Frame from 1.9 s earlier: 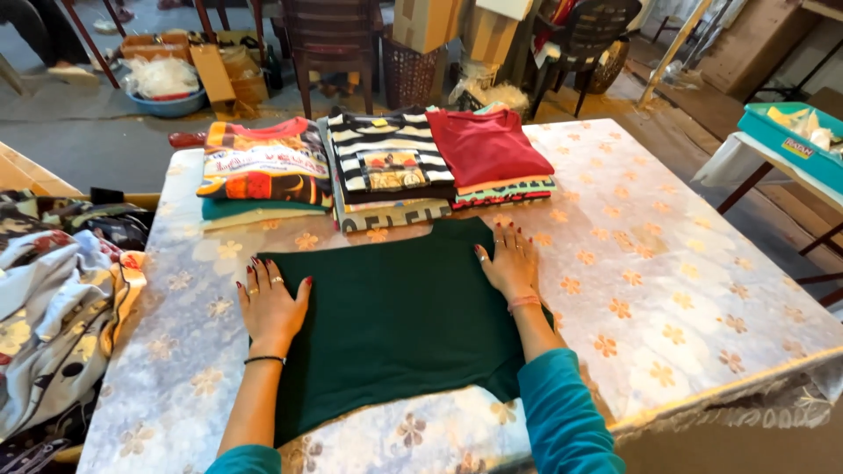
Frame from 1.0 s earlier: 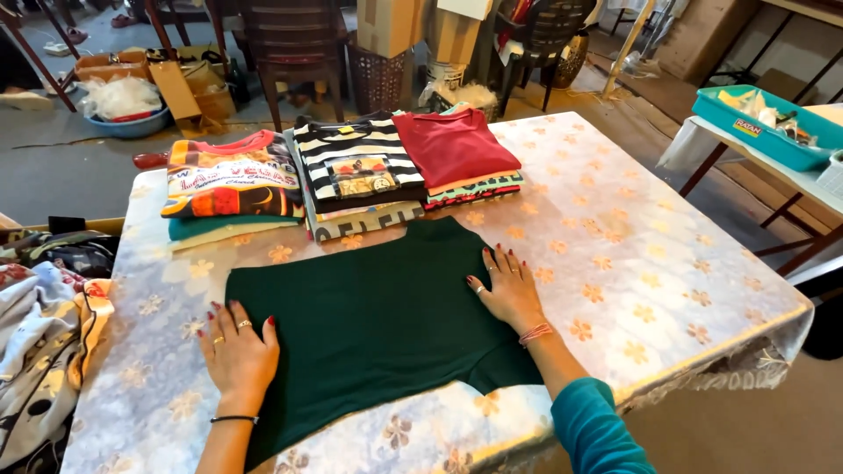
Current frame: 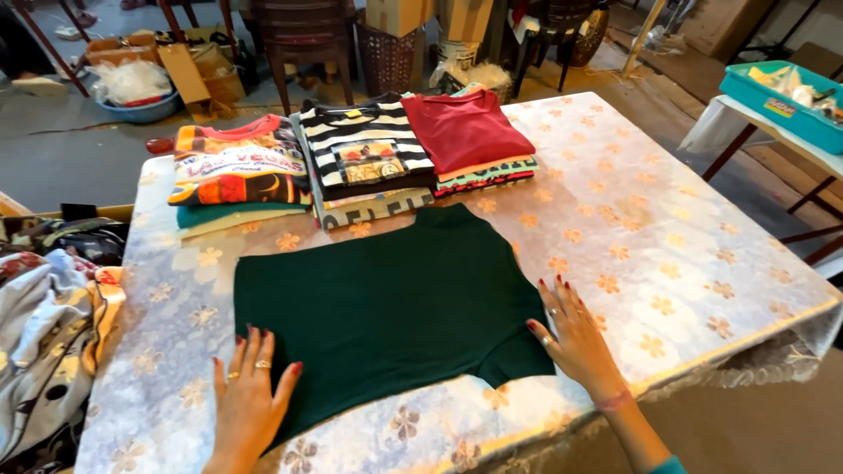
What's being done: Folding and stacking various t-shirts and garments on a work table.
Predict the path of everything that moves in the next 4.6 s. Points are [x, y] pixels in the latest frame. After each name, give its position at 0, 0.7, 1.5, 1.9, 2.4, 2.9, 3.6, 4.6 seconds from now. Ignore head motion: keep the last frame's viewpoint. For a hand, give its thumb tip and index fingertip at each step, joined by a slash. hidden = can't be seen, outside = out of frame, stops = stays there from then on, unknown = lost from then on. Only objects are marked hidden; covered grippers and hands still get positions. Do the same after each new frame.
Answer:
dark green printed t-shirt: [385, 313] [381, 302] [378, 296] [377, 296] [385, 292] [379, 298] [374, 297] [371, 294]
left hand: [294, 368]/[266, 333] [304, 407]/[308, 393] [259, 400]/[262, 387] [257, 380]/[257, 356] [266, 368]/[259, 342] [264, 372]/[256, 354] [271, 376]/[267, 360] [267, 368]/[266, 357]
right hand: [532, 324]/[543, 282] [467, 386]/[470, 342] [528, 325]/[523, 314] [520, 302]/[521, 294] [527, 298]/[530, 294] [538, 294]/[538, 296] [501, 287]/[502, 271] [494, 290]/[497, 286]

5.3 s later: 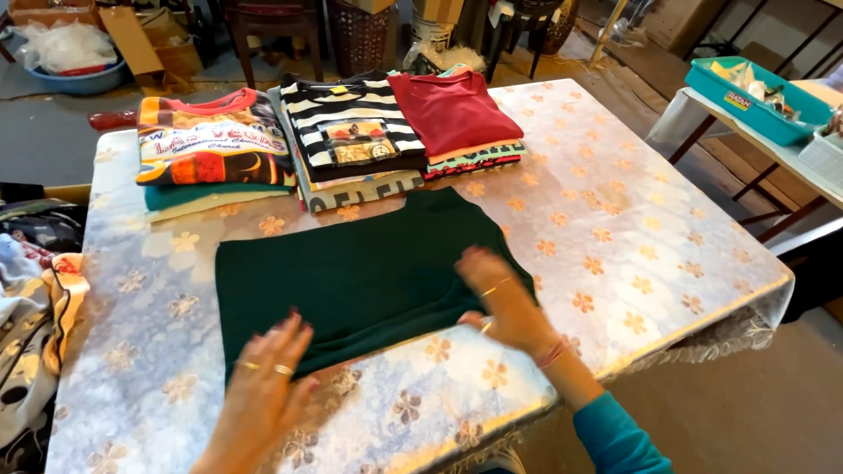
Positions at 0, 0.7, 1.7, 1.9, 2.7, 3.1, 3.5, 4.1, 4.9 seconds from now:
left hand: [302, 371]/[294, 329] [303, 340]/[257, 304] [237, 255]/[248, 241] [233, 251]/[243, 243] [217, 280]/[222, 275] [224, 283]/[221, 276] [177, 280]/[181, 275] [240, 291]/[238, 289] [237, 299]/[235, 293]
right hand: [466, 307]/[472, 257] [478, 288]/[495, 248] [426, 206]/[432, 184] [429, 203]/[431, 190] [452, 233]/[447, 229] [454, 238]/[450, 230] [457, 240]/[453, 231] [460, 234]/[456, 230] [462, 233]/[459, 230]

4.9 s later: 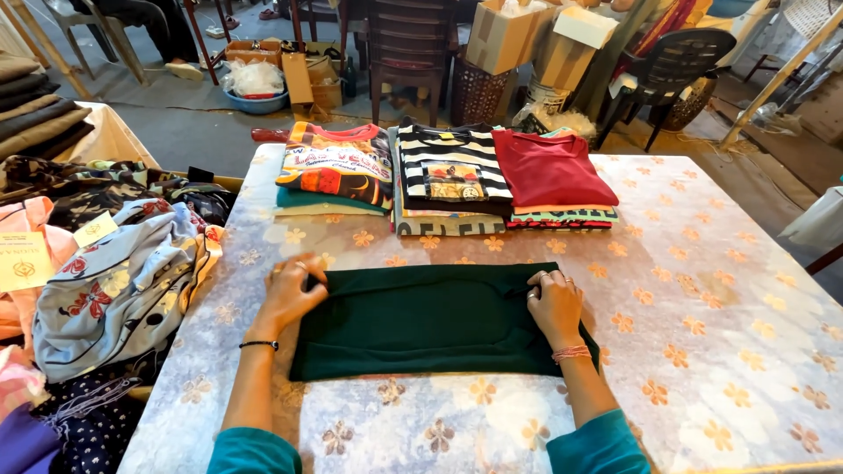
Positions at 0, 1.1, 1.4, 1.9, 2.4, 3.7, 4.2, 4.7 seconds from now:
dark green printed t-shirt: [424, 320] [431, 325] [431, 325] [431, 325] [431, 325] [453, 315] [501, 315] [498, 319]
left hand: [324, 294]/[323, 289] [416, 299]/[391, 263] [397, 294]/[371, 262] [398, 293]/[371, 260] [338, 276]/[325, 261] [340, 270]/[323, 259] [484, 238]/[470, 228] [539, 265]/[531, 262]
right hand: [536, 288]/[533, 284] [474, 290]/[498, 262] [517, 277]/[546, 258] [515, 279]/[532, 252] [502, 290]/[511, 265] [338, 353]/[327, 345] [523, 349]/[509, 347] [571, 354]/[564, 359]

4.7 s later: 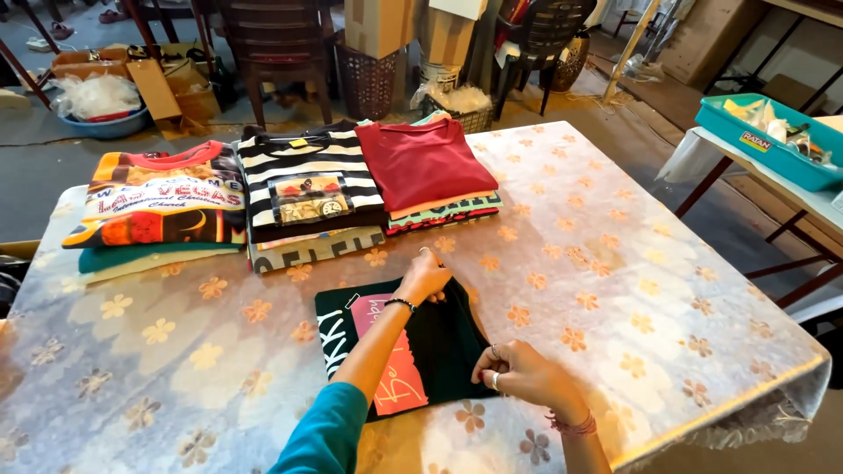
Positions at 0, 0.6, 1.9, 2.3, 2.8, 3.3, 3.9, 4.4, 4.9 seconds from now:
dark green printed t-shirt: [406, 345] [406, 347] [408, 357] [390, 362] stops
left hand: [443, 270]/[435, 267] [404, 362]/[384, 307] [334, 296]/[334, 280] [400, 332]/[384, 294] [409, 400]/[391, 334] [375, 326]/[324, 284] [406, 359]/[362, 303] [410, 396]/[375, 336] [474, 411]/[456, 349]
right hand: [483, 376]/[477, 381] [503, 374]/[496, 378] [453, 279]/[461, 264] [403, 318]/[408, 286] [405, 310]/[415, 275] [402, 309]/[411, 273] [405, 307]/[414, 272] [418, 296]/[433, 260] [470, 264]/[478, 256]

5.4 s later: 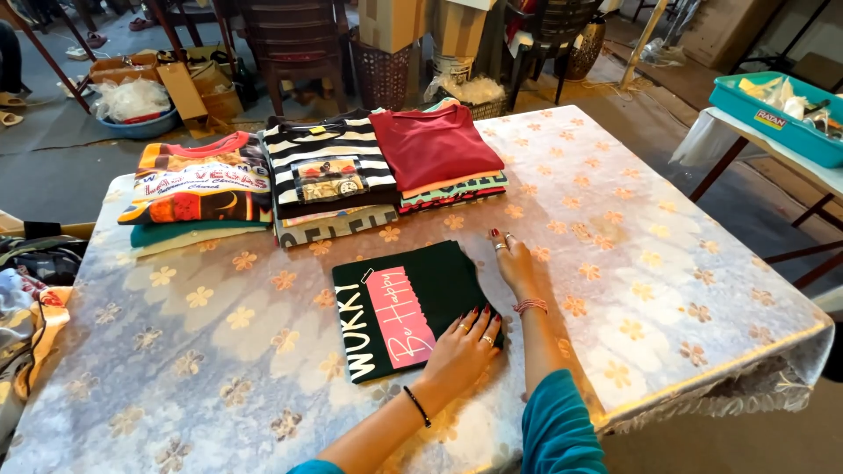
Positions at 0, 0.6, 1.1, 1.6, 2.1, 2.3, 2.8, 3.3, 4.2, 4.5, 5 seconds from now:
dark green printed t-shirt: [414, 308] [408, 311] [372, 294] [343, 348] [348, 344] stops
left hand: [494, 351]/[495, 319] [473, 309]/[471, 309] [330, 262]/[355, 279] [244, 281]/[274, 283] [287, 292]/[264, 283] [254, 285]/[258, 289] [287, 288]/[272, 299] [285, 287]/[277, 287] [285, 281]/[283, 282] [285, 281]/[282, 281] [280, 282]/[277, 281]
right hand: [496, 231]/[492, 238] [483, 267]/[469, 233] [475, 259]/[465, 244] [414, 265]/[406, 262] [407, 281]/[407, 269] [414, 264]/[416, 268] [386, 266]/[402, 267] [398, 261]/[408, 262] [395, 267]/[407, 267] [391, 266]/[402, 267] [407, 255]/[411, 257]

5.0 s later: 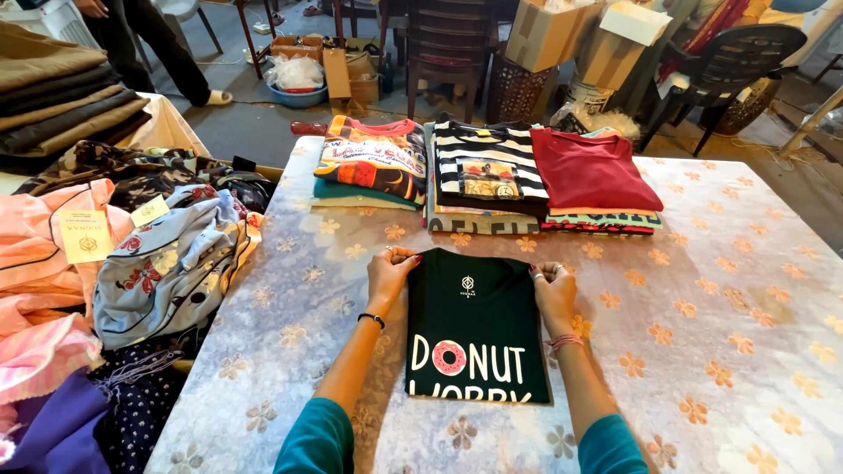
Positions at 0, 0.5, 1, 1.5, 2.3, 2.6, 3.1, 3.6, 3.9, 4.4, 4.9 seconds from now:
left hand: [416, 258]/[412, 256] [413, 252]/[409, 255] [424, 264]/[406, 278] [417, 262]/[409, 265] [407, 255]/[403, 258] [454, 281]/[443, 255] [463, 306]/[446, 266] [462, 304]/[448, 267] [442, 285]/[419, 256] [423, 286]/[409, 295] [424, 281]/[409, 244]
right hand: [534, 267]/[536, 269] [530, 266]/[535, 272] [529, 267]/[534, 275] [526, 274]/[533, 278] [533, 268]/[541, 265] [488, 291]/[506, 259] [481, 299]/[503, 263] [480, 299]/[500, 264] [506, 282]/[534, 266] [511, 293]/[524, 297] [518, 289]/[534, 258]

